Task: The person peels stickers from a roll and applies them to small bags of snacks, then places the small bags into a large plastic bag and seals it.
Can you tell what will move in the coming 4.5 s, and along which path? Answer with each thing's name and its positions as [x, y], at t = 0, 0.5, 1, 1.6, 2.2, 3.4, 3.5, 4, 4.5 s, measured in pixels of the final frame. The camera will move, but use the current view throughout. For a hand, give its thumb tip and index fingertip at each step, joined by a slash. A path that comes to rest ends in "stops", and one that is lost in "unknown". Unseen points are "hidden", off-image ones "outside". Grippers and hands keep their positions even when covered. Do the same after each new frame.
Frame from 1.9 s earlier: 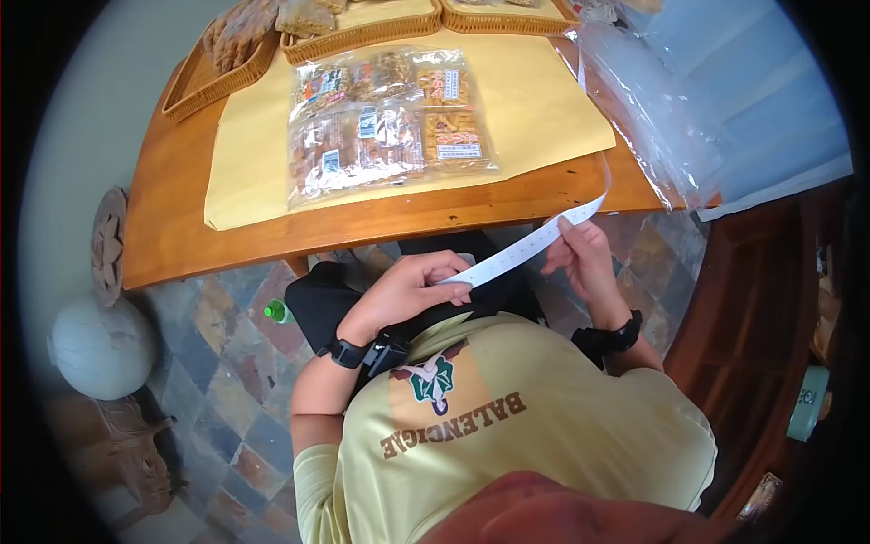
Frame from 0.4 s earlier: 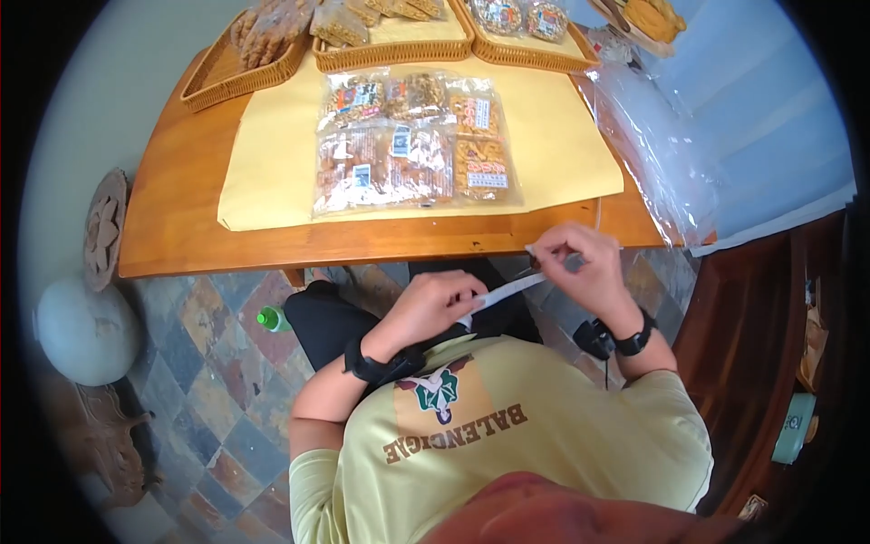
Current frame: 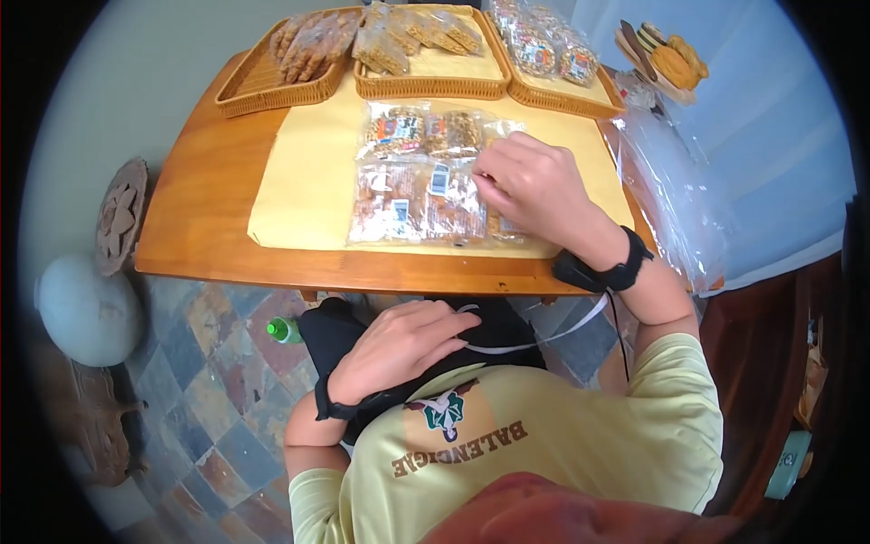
long white sticker strip: [544, 341] [614, 284] stops
small white sticker: hidden hidden hidden hidden [445, 151] [448, 170] [443, 178] [439, 176] [435, 181]
left hand: [461, 346]/[473, 321] [400, 197]/[421, 146] [429, 199]/[442, 131] [430, 129]/[429, 123] [446, 159]/[441, 144] [421, 161]/[423, 154] [413, 158]/[414, 151] [407, 182]/[426, 171] [409, 192]/[431, 177]
right hand: [486, 177]/[493, 175] [480, 105]/[487, 104] [488, 110]/[494, 110] [472, 138]/[480, 135] [454, 159]/[457, 150] [453, 174]/[452, 177] [449, 179]/[449, 181] stops

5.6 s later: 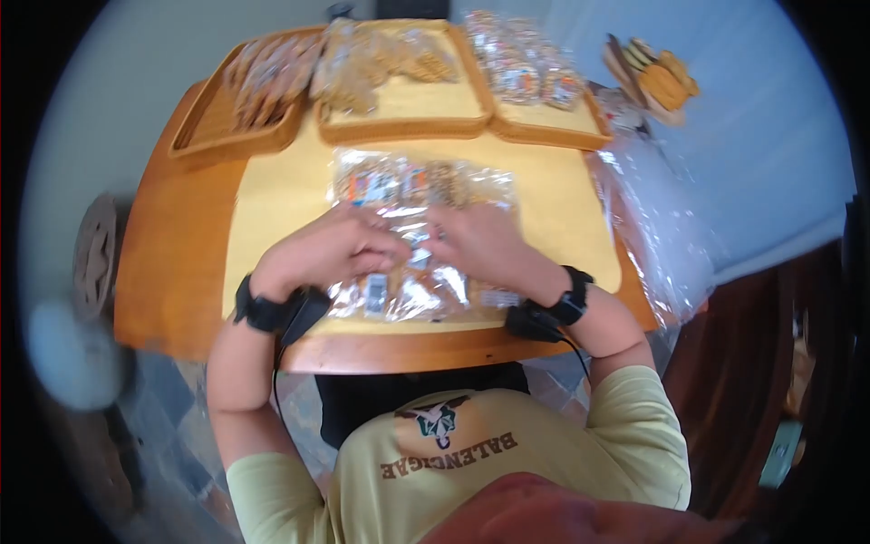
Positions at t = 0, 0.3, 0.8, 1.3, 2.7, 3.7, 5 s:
small red and grey stamp: hidden hidden hidden hidden [619, 120] [618, 118] [636, 130]
left hand: [393, 265]/[408, 254] [387, 224]/[393, 220] [381, 217]/[386, 212] [381, 220]/[388, 212] [379, 224]/[388, 212] [381, 223]/[390, 213] [378, 221]/[383, 215]
right hand: [428, 244]/[440, 236] [536, 170]/[538, 171] [619, 125]/[621, 117] [602, 130]/[610, 110] [625, 119]/[622, 110] [615, 122]/[618, 117] [629, 125]/[629, 122]

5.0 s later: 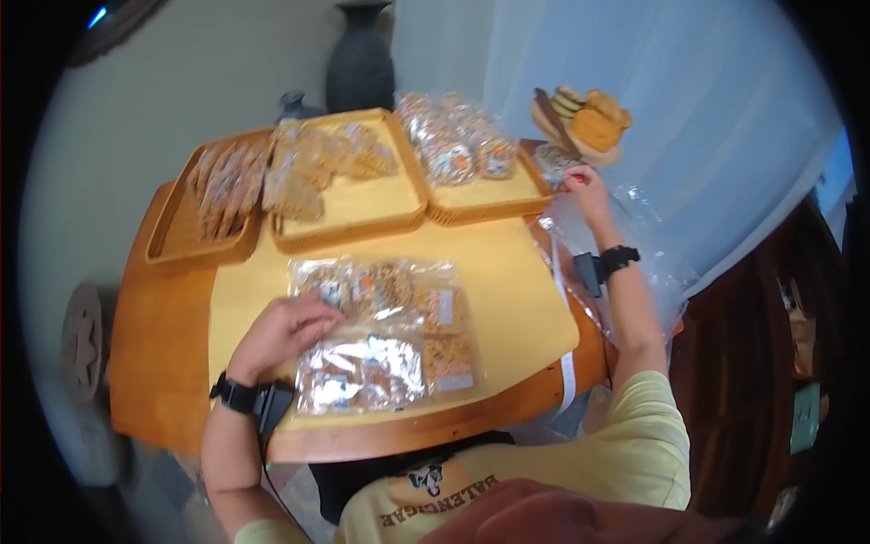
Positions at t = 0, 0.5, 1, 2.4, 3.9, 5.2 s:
small red and grey stamp: [572, 181] [360, 321] [352, 332] [362, 360] [357, 356] [353, 303]
left hand: [331, 326]/[335, 320] [357, 357]/[354, 309] [353, 344]/[344, 323] [316, 289]/[315, 306] [336, 300]/[328, 312] [343, 314]/[324, 295]
right hand: [565, 178]/[565, 175] [364, 315]/[359, 303] [371, 306]/[367, 309] [386, 354]/[379, 340] [366, 362]/[362, 351] [375, 296]/[363, 284]

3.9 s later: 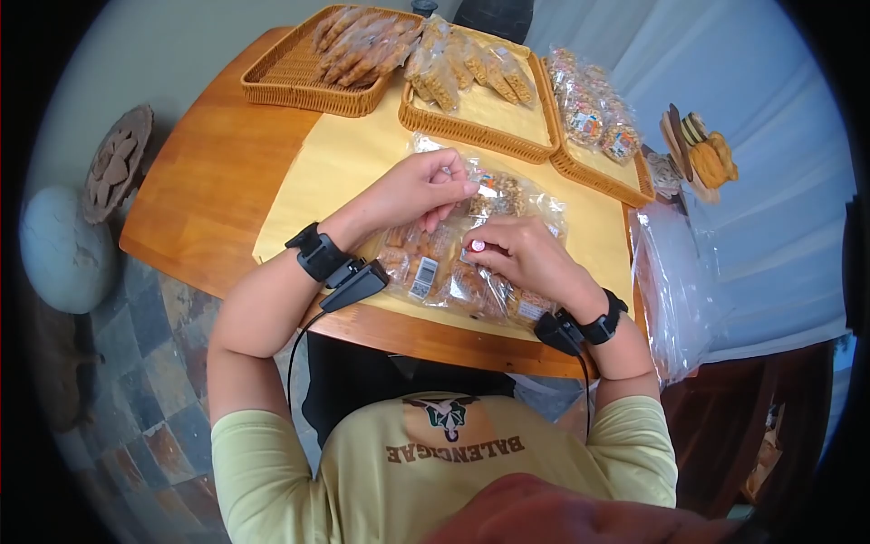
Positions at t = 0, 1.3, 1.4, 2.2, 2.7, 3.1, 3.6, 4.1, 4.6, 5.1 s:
large clear bag filled with snack packets: [459, 231] [459, 231] [459, 231] [459, 231] [459, 231] [459, 231] [459, 231] [458, 234] [373, 243] [337, 236]
small red and grey stamp: [477, 246] [505, 193] [506, 194] [534, 181] [610, 155] [595, 155] [606, 169] [606, 169] hidden hidden
left hand: [474, 185]/[457, 193] [481, 201]/[469, 174] [482, 207]/[470, 179] [486, 214]/[495, 159] [461, 173]/[462, 169] [453, 171]/[455, 166] [430, 138]/[423, 145] [405, 206]/[382, 217] [310, 167]/[300, 167] [352, 385]/[359, 334]
right hand: [475, 258]/[474, 246] [521, 198]/[508, 183] [522, 199]/[509, 186] [549, 183]/[531, 176] [605, 150]/[606, 153] [583, 159]/[586, 156] [609, 173]/[614, 166] [555, 235]/[549, 247] [464, 271]/[444, 294] [452, 209]/[441, 200]

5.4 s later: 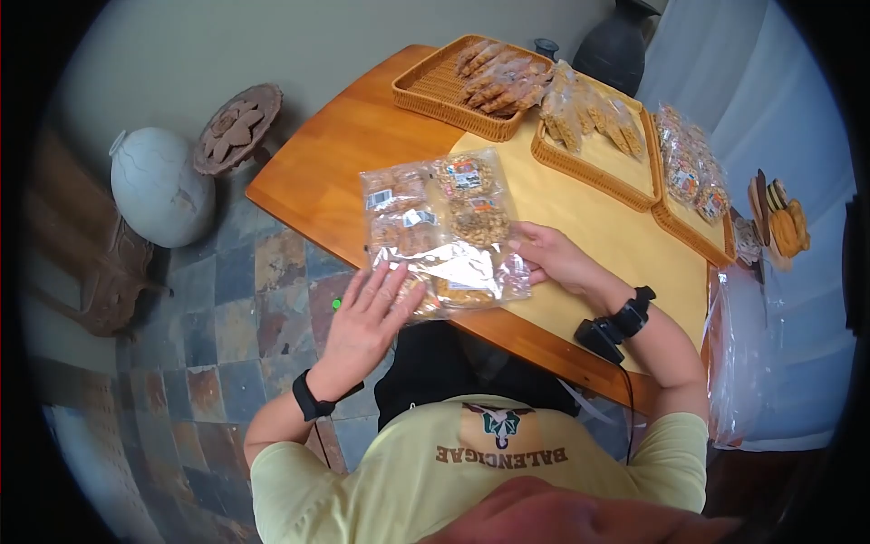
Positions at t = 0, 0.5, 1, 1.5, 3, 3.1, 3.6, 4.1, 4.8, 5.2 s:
large clear bag filled with snack packets: [442, 228] [353, 184] [347, 138] [354, 139] stops
empty clear plastic bag: hidden hidden hidden hidden [742, 337] [754, 347] [774, 317] [678, 293] [623, 294] [626, 278]
small white sticker: hidden hidden hidden hidden hidden hidden hidden hidden [662, 341] [667, 316]
left hand: [393, 315]/[421, 284] [316, 240]/[344, 207] [291, 175]/[318, 153] [408, 220]/[452, 181] [546, 314]/[593, 299] [541, 307]/[586, 290] [637, 309]/[672, 220] [621, 252]/[631, 240] [579, 217]/[582, 224] [575, 189]/[580, 191]
right hand: [511, 242]/[503, 229] [414, 221]/[417, 203] [619, 322]/[602, 284] [706, 376]/[725, 347] [757, 368]/[760, 364] [778, 375]/[781, 372] unknown

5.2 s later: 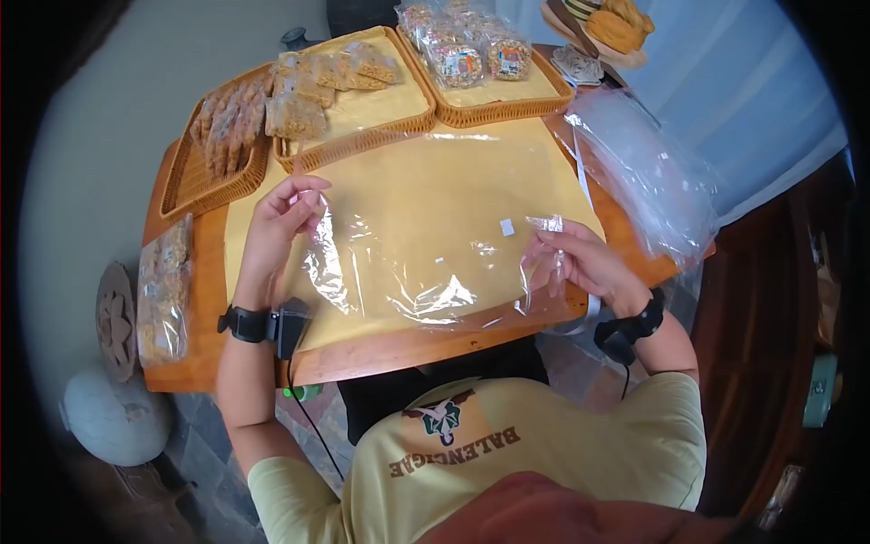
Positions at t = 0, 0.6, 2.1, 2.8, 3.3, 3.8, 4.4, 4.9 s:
empty clear plastic bag: [428, 228] [431, 248] [382, 212] [388, 221] [387, 226] [384, 223] [388, 234] [390, 256]
small white sticker: [507, 227] hidden [443, 216] [441, 237] [435, 237] [437, 230] [436, 241] [394, 205]
left hand: [313, 192]/[323, 186] [354, 316]/[381, 254] [434, 248]/[433, 228] [427, 250]/[433, 243] [418, 241]/[424, 237] [434, 257]/[428, 230] [429, 244]/[425, 242] [382, 208]/[381, 212]
right hand: [548, 227]/[537, 240] [552, 210]/[533, 218] [455, 242]/[444, 235] [453, 251]/[441, 246] [453, 254]/[436, 246] [451, 245]/[437, 241] [454, 254]/[429, 251] [460, 267]/[432, 265]

